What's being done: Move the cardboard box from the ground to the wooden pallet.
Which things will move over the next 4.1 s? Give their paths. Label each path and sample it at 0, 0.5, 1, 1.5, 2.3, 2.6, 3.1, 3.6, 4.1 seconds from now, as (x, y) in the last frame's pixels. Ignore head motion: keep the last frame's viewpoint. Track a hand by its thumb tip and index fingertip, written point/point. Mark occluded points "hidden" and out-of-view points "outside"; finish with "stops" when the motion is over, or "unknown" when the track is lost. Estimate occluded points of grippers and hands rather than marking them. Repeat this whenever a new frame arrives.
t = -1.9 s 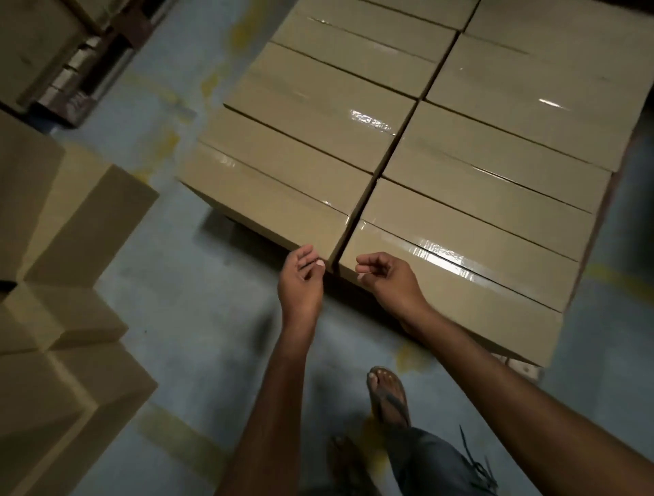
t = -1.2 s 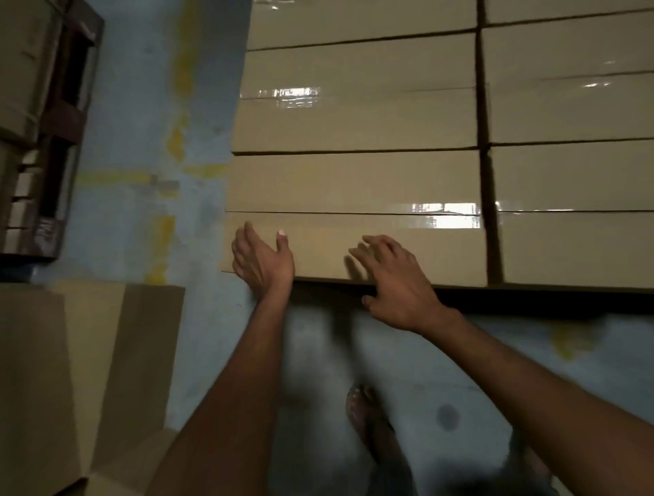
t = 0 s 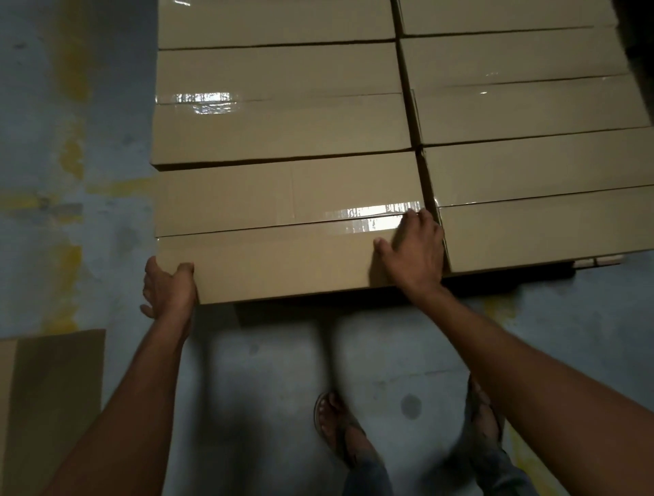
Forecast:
taped cardboard box: (291, 225) (295, 225) (306, 224) stops
left hand: (185, 263)/(153, 259) (198, 254)/(163, 258) (341, 246)/(310, 214) (384, 258)/(375, 222) (356, 230)/(350, 193) (321, 112)/(330, 73) (182, 55)/(188, 37) (141, 92)/(136, 85) (180, 98)/(175, 119)
right hand: (380, 240)/(410, 215) (404, 236)/(429, 216) (463, 282)/(467, 228) (469, 265)/(463, 224) (465, 276)/(449, 218) (411, 202)/(409, 142) (263, 112)/(271, 89) (147, 136)/(130, 133) (179, 137)/(169, 143)

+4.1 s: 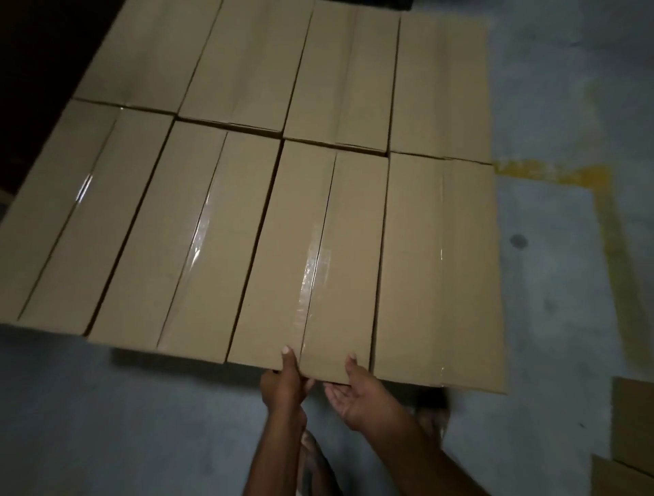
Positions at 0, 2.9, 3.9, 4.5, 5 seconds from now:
taped cardboard box: (194, 235) (194, 235) (203, 224) stops
taped cardboard box: (77, 210) (77, 210) (77, 210) (81, 210) (102, 205)
left hand: (289, 349)/(294, 365) (238, 326)/(248, 330) (143, 316)/(127, 328) outside (41, 292)/outside
right hand: (344, 354)/(332, 372) (302, 295)/(307, 271) (200, 332)/(199, 341) (56, 335)/(67, 342) (95, 328)/(88, 327)

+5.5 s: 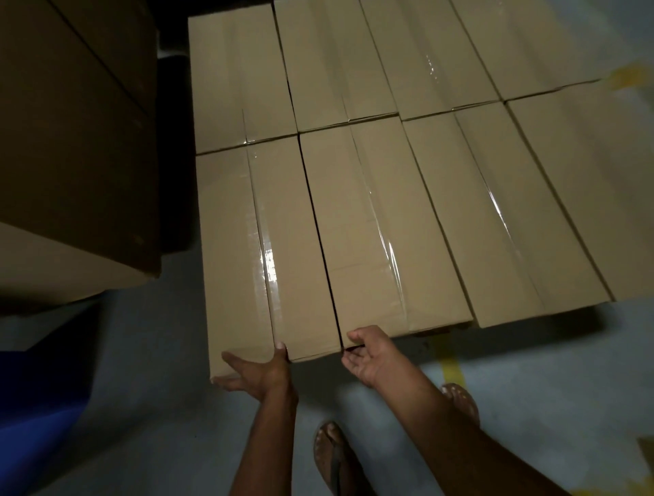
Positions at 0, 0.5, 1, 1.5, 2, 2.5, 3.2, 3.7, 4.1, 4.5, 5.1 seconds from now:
taped cardboard box: (588, 189) (588, 189) (588, 189) (588, 189) (588, 189) (588, 189) (559, 181) (548, 177) (538, 180) stops
taped cardboard box: (498, 210) (498, 210) (483, 209) (489, 198) (483, 198) stops
left hand: (284, 345)/(230, 351) (391, 321)/(378, 289) (479, 335)/(466, 286) (471, 324)/(470, 282) (460, 325)/(464, 290) (522, 310)/(500, 280) (617, 290)/(591, 248) (624, 276)/(599, 238) outside outside unknown
right hand: (347, 338)/(344, 339) (461, 316)/(450, 321) (477, 295)/(481, 305) (488, 291)/(491, 302) (519, 298)/(519, 269) (607, 272)/(620, 259) (644, 245)/outside (630, 241)/outside outside outside unknown

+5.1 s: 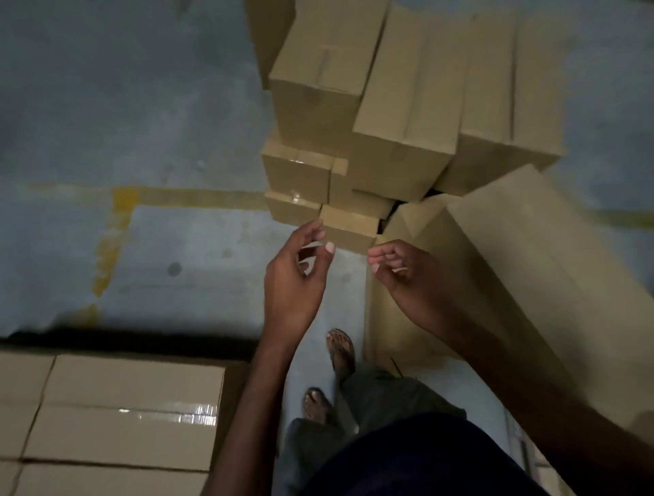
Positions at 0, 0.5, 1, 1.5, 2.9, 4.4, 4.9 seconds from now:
taped cardboard box: (557, 286) (557, 286) (558, 286) (540, 314) outside outside outside
left hand: (333, 245)/(326, 223) (486, 299)/(482, 276) (587, 315)/(521, 307) (507, 322)/(479, 332) outside outside outside
right hand: (380, 265)/(373, 256) (604, 325)/(607, 312) (629, 300)/(646, 279) (605, 309)/(605, 277) outside outside outside

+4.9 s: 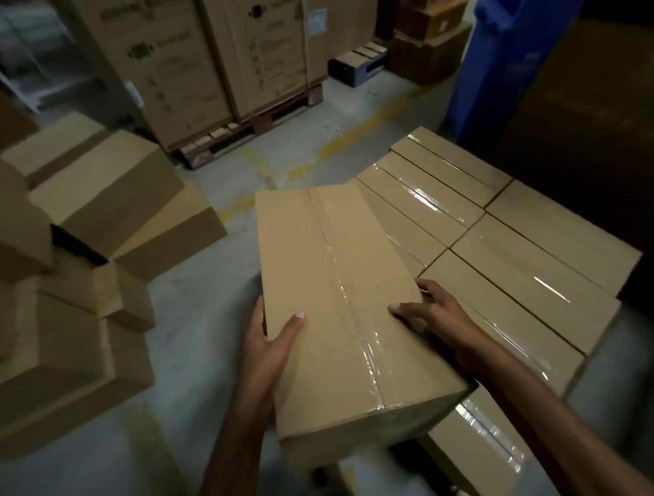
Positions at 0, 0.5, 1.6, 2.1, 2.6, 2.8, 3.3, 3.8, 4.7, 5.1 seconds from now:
taped cardboard box: (347, 302) (386, 255) (331, 240) stops
left hand: (303, 316)/(278, 293) (366, 273)/(320, 264) (334, 269)/(313, 259) (337, 270)/(313, 262) (339, 272)/(313, 264) (337, 275)/(310, 266) (331, 277)/(306, 267) (333, 278)/(305, 268) (382, 361)/(365, 348) outside
right hand: (393, 310)/(403, 285) (419, 251)/(416, 235) (376, 237)/(372, 219) (381, 239)/(376, 221) (382, 240)/(377, 221) (380, 241)/(376, 222) (377, 241)/(371, 222) (377, 241)/(375, 224) (428, 317)/(427, 289) outside

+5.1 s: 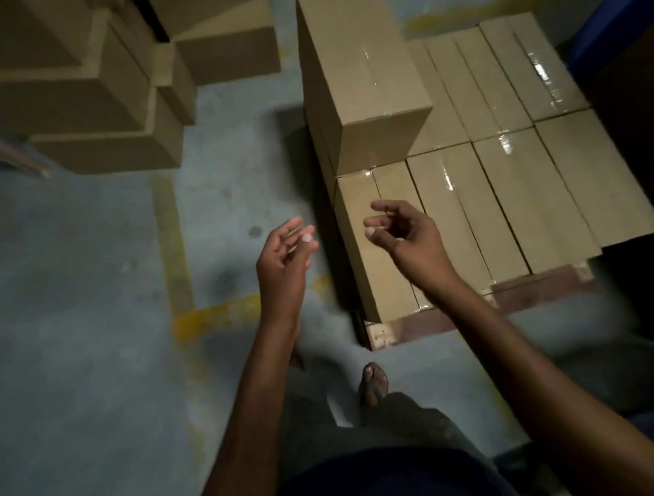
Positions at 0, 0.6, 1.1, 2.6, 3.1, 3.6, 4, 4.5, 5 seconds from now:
cardboard box with pink mark: (39, 31) (39, 31) (39, 31) (29, 79) (30, 102) (39, 63) (68, 75) (160, 115) (245, 184)
left hand: (303, 236)/(296, 219) (72, 215)/(52, 190) outside outside outside outside outside outside outside
right hand: (367, 233)/(368, 209) (127, 209)/(138, 183) outside outside outside outside outside outside outside

